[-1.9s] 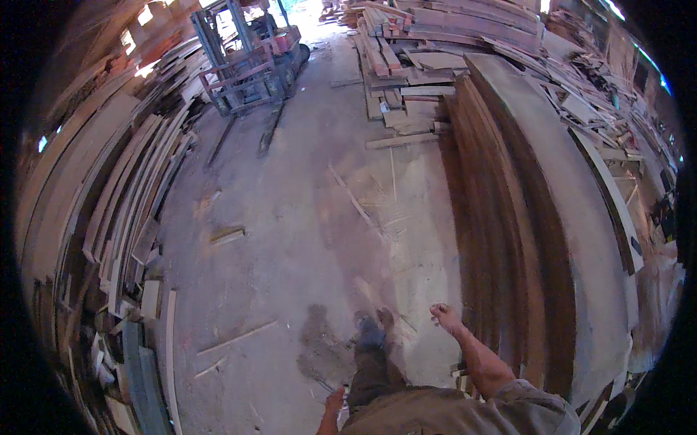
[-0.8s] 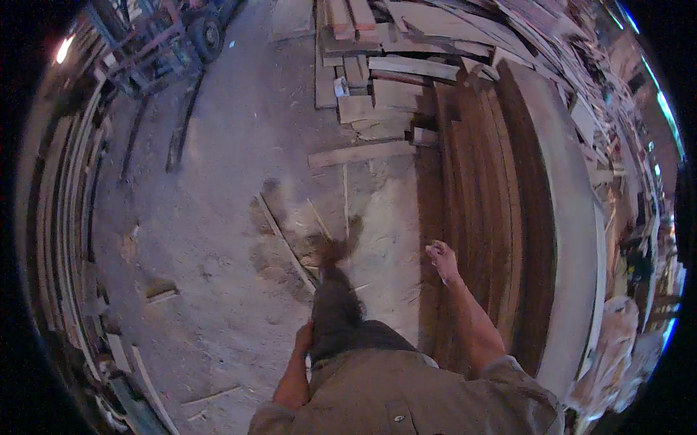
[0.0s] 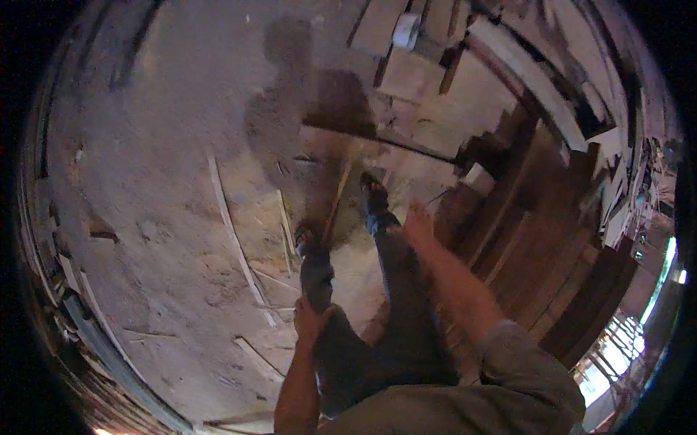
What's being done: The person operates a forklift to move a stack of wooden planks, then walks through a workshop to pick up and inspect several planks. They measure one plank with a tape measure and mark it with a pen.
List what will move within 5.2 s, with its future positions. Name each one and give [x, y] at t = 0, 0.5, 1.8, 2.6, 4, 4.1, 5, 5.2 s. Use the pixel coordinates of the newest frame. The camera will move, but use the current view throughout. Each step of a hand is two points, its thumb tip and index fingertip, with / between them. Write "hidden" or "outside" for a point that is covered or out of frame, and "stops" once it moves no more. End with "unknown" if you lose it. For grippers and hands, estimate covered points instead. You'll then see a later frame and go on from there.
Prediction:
short flat wooden board: [381, 133] [344, 138] [270, 281] [275, 348] stops
left hand: [329, 307]/[303, 295] [357, 318]/[341, 315] [335, 310]/[338, 308] [314, 307]/[322, 303] [142, 297]/[151, 292] [121, 298]/[127, 290] [107, 239]/[118, 243] [107, 239]/[118, 240]
right hand: [389, 231]/[413, 199] [376, 171]/[380, 138] [282, 287]/[247, 286] [265, 314]/[245, 309] [85, 224]/[88, 211] [76, 244]/[78, 226] [118, 227]/[120, 215] [114, 226]/[116, 219]

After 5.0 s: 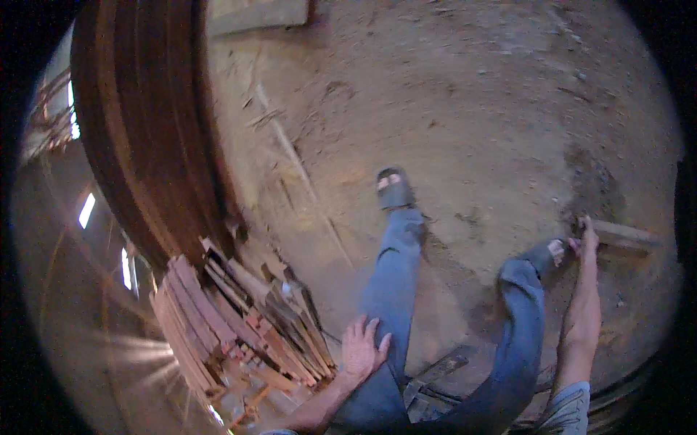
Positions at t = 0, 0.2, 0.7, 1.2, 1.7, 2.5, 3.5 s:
short narrow wooden block: [621, 234] [617, 235] [414, 206] [239, 144] [244, 162] stops
left hand: [389, 338]/[376, 320] [392, 338]/[377, 321] [382, 312]/[377, 302] [349, 268]/[354, 263] [294, 290]/[304, 288] [207, 14]/[221, 24] unknown
right hand: [587, 213]/[581, 220] [591, 224]/[582, 228] [405, 259]/[408, 259] [214, 199]/[223, 173] [238, 186]/[274, 137] unknown

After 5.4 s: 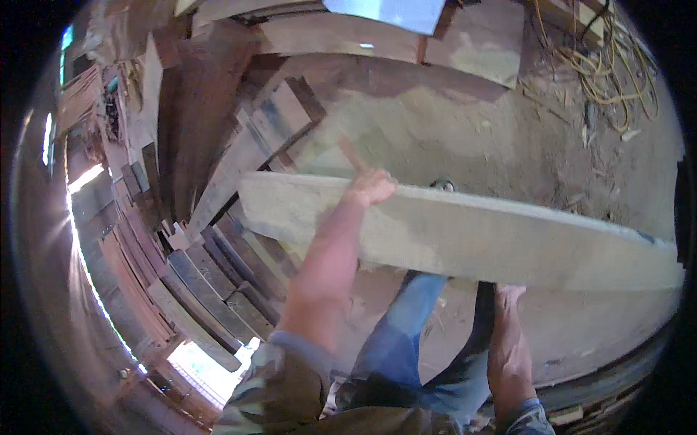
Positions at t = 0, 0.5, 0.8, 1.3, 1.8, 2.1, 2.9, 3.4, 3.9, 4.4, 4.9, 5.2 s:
long wooden plank: [457, 234] [439, 243] [437, 249] [439, 282] [444, 313] [450, 326] [452, 358] [423, 354] [415, 352] [374, 309] [411, 306] [411, 306]
left hand: [395, 182]/[387, 187] [381, 222]/[383, 219] [374, 310]/[385, 297] [392, 364]/[400, 354] [388, 390]/[392, 384] [388, 396]/[393, 390] [388, 403]/[389, 400] [353, 390]/[356, 387] [343, 388]/[346, 386] [293, 364]/[294, 359] [367, 388]/[368, 386] [365, 383]/[366, 380]
right hand: [528, 273]/[518, 260] [549, 289]/[537, 277] [564, 323]/[552, 307] [552, 360]/[543, 347] [523, 382]/[519, 371] [509, 388]/[505, 379] [476, 410]/[474, 400] [431, 405]/[430, 395] [415, 401]/[413, 392] [370, 372]/[365, 364] [413, 395]/[419, 388] [423, 400]/[427, 395]

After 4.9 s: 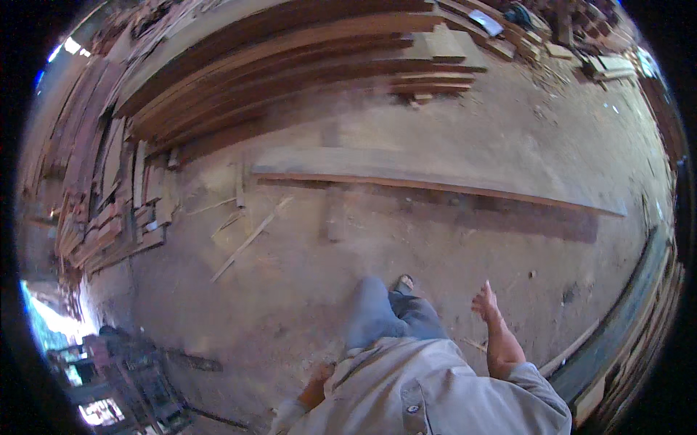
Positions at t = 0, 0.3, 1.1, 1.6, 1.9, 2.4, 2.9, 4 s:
left hand: [336, 364]/[334, 365] [336, 346]/[333, 347] [369, 354]/[365, 355] [411, 337]/[406, 341] [401, 329]/[397, 335] [397, 233]/[397, 238] [397, 299]/[394, 300] [232, 252]/[235, 258]
right hand: [485, 280]/[478, 286] [473, 341]/[467, 347] [477, 368]/[473, 369] [505, 344]/[499, 348] [522, 305]/[516, 308] [496, 223]/[494, 230] [450, 151]/[452, 160] [257, 149]/[259, 157]

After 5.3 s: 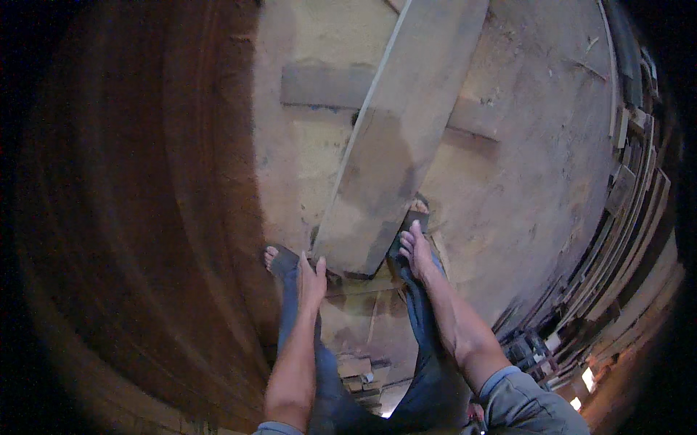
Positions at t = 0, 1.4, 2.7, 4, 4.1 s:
long wooden plank: [408, 103] [417, 67] [362, 13] [433, 27] [439, 32]
left hand: [322, 262]/[303, 254] [354, 260]/[328, 237] [311, 258]/[281, 233] [382, 254]/[353, 240] [392, 252]/[365, 236]
right hand: [416, 222]/[408, 228] [357, 244]/[369, 245] [417, 338]/[424, 321] [451, 336]/[452, 327] [444, 336]/[448, 326]

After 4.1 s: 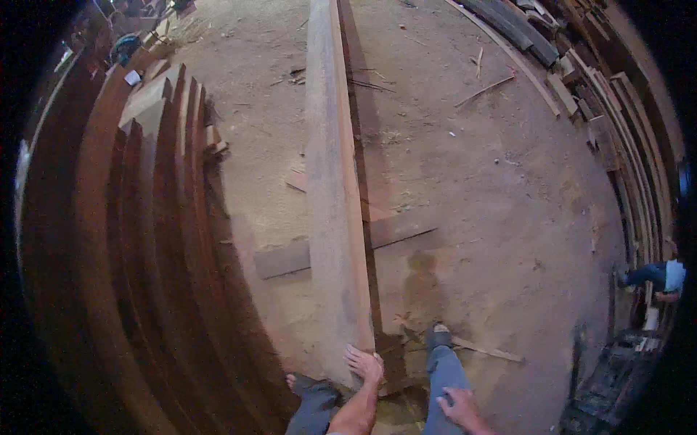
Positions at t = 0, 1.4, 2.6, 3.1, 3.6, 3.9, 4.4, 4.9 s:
long wooden plank: [333, 185] [380, 84] stops
small orange tape measure: hidden hidden [140, 71] [140, 71] [140, 71] [140, 71] [141, 69] [155, 104]
left hand: [378, 352]/[350, 346] [266, 411]/[270, 407] [170, 125]/[173, 144] [182, 51]/[183, 63] [173, 47]/[178, 57] [164, 43]/[161, 58] [160, 46]/[156, 62] [161, 43]/[162, 51]
right hand: [443, 400]/[450, 391] [395, 374]/[396, 369] [316, 98]/[324, 105] outside/[287, 5] outside outside [123, 62]/[126, 62] [136, 98]/[137, 100]

